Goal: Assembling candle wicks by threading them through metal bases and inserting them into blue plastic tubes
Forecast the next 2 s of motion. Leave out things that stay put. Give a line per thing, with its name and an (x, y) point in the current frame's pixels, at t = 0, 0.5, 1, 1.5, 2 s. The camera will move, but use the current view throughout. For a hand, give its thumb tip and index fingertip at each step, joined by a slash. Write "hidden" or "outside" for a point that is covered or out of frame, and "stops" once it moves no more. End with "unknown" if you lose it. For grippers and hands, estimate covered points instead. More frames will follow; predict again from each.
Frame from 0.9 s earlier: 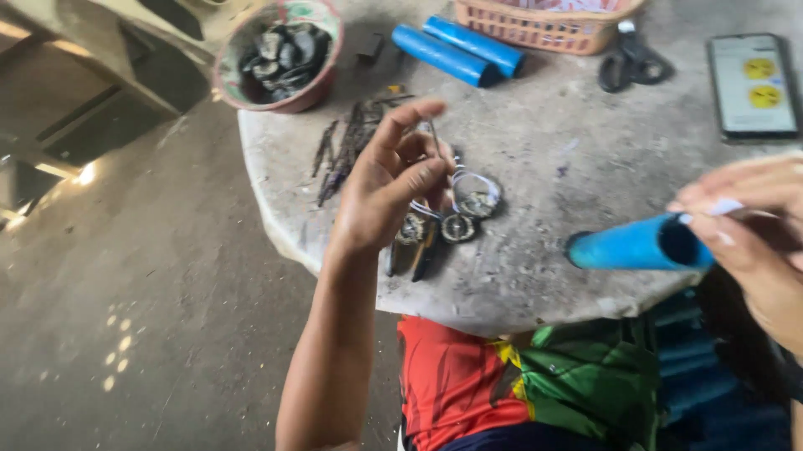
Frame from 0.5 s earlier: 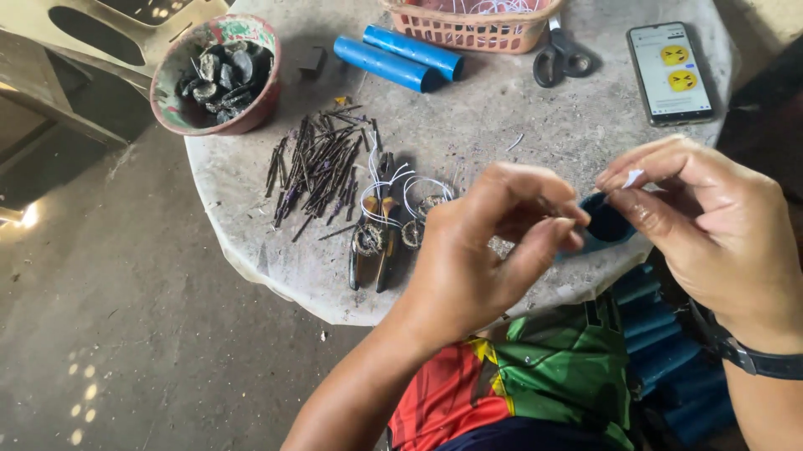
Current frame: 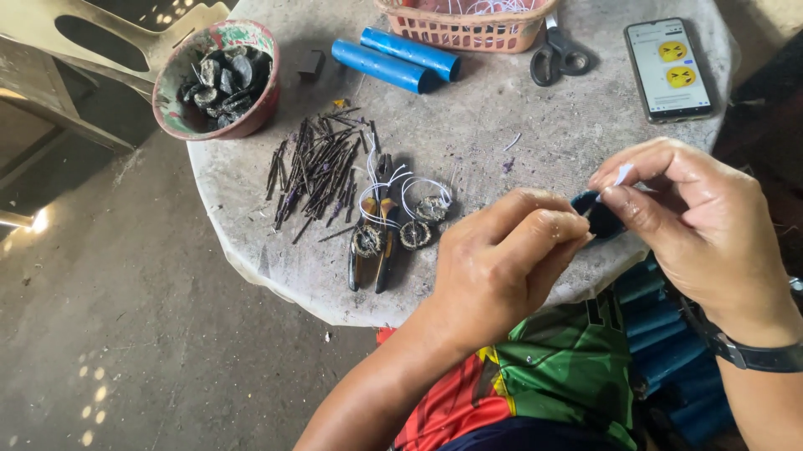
thin dark wick stick: (590, 210) (592, 207) (587, 213) (562, 194) (560, 203)
small white paper piece: (622, 174) (623, 173) (614, 191) (606, 179) (601, 193)
left hand: (584, 231)/(581, 226) (585, 229)/(579, 228) (579, 219)/(567, 222) (534, 213)/(525, 241) (537, 210)/(530, 246)
right hand: (606, 192)/(612, 191) (606, 190)/(615, 190) (606, 190)/(613, 195) (600, 179)/(605, 183) (591, 193)/(594, 193)

